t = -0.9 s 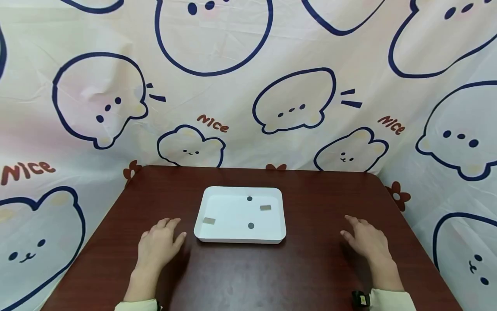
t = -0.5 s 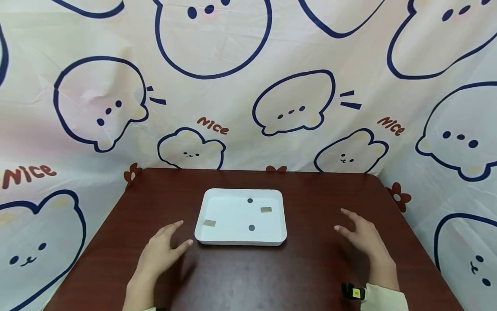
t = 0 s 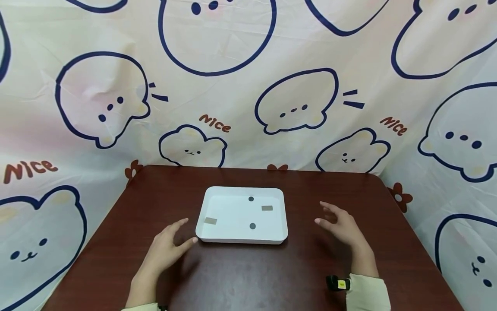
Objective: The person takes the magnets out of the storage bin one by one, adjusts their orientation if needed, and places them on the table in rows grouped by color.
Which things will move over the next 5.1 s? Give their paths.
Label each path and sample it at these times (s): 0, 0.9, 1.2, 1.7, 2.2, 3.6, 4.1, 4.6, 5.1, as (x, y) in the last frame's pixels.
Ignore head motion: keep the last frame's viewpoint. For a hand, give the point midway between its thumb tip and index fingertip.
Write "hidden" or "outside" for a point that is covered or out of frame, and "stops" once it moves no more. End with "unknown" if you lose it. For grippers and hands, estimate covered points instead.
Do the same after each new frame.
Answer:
left hand: (187, 228) (195, 225) (197, 227) stops
right hand: (313, 211) (288, 205) (281, 204) (271, 202) (263, 202) (258, 206) (257, 209) (257, 212) (257, 213)

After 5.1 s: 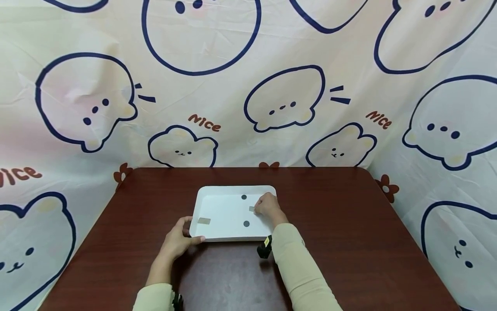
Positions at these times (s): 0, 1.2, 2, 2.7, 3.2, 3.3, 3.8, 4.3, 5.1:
beige rectangular magnet: (252, 208) (252, 204) (272, 201) (287, 198) stops
right hand: (250, 211) (249, 204) (268, 202) (284, 200) (285, 202) (286, 202) (287, 202) (286, 200) (281, 201)

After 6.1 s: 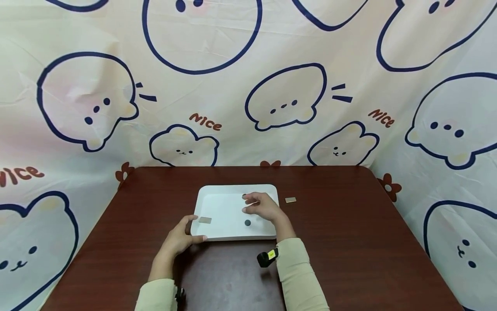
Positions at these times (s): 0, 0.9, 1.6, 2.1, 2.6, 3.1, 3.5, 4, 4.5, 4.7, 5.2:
beige rectangular magnet: (205, 219) (205, 219) (205, 219) (203, 220) (205, 220) (207, 219) (212, 215) (223, 206) (224, 209) (232, 209) (254, 204)
right hand: (237, 204) (210, 211) (205, 217) (203, 221) (206, 221) (209, 221) (211, 214) (221, 207) (223, 209) (231, 209) (252, 204)

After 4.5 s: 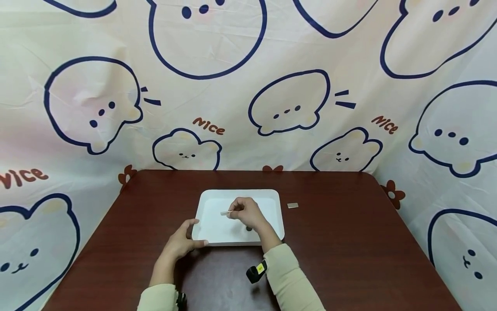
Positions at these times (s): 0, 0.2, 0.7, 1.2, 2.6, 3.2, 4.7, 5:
beige rectangular magnet: (226, 213) (235, 213) (256, 209) (273, 206) (297, 203) (306, 204) (319, 204) (321, 205)
right hand: (225, 214) (233, 213) (255, 209) (271, 206) (295, 205) (304, 205) (318, 206) (320, 208)

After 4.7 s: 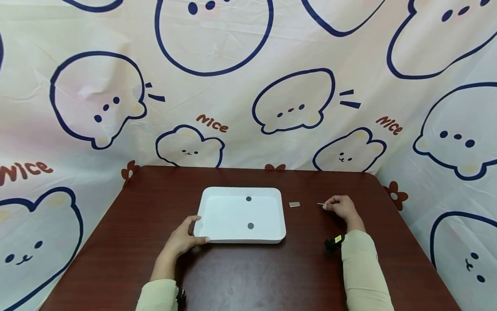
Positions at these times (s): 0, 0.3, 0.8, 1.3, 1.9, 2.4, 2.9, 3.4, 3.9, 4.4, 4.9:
right hand: (320, 206) (322, 207) (322, 204) (322, 202) (319, 202) (305, 200) (289, 197) (274, 192) (260, 194) (250, 195) (246, 198)

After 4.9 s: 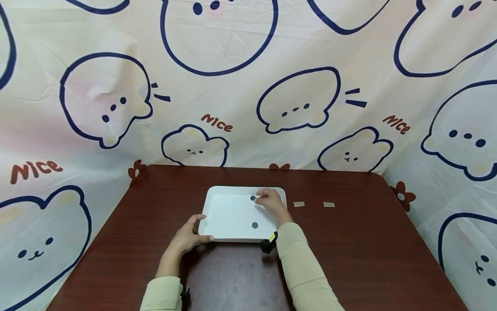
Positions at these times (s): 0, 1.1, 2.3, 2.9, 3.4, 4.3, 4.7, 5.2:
round dark gray magnet: (252, 198) (251, 200) (256, 204) (274, 208) (286, 215) (300, 225) (303, 227) (304, 227)
right hand: (250, 197) (247, 202) (252, 207) (269, 210) (281, 217) (296, 223) (298, 225) (299, 226)

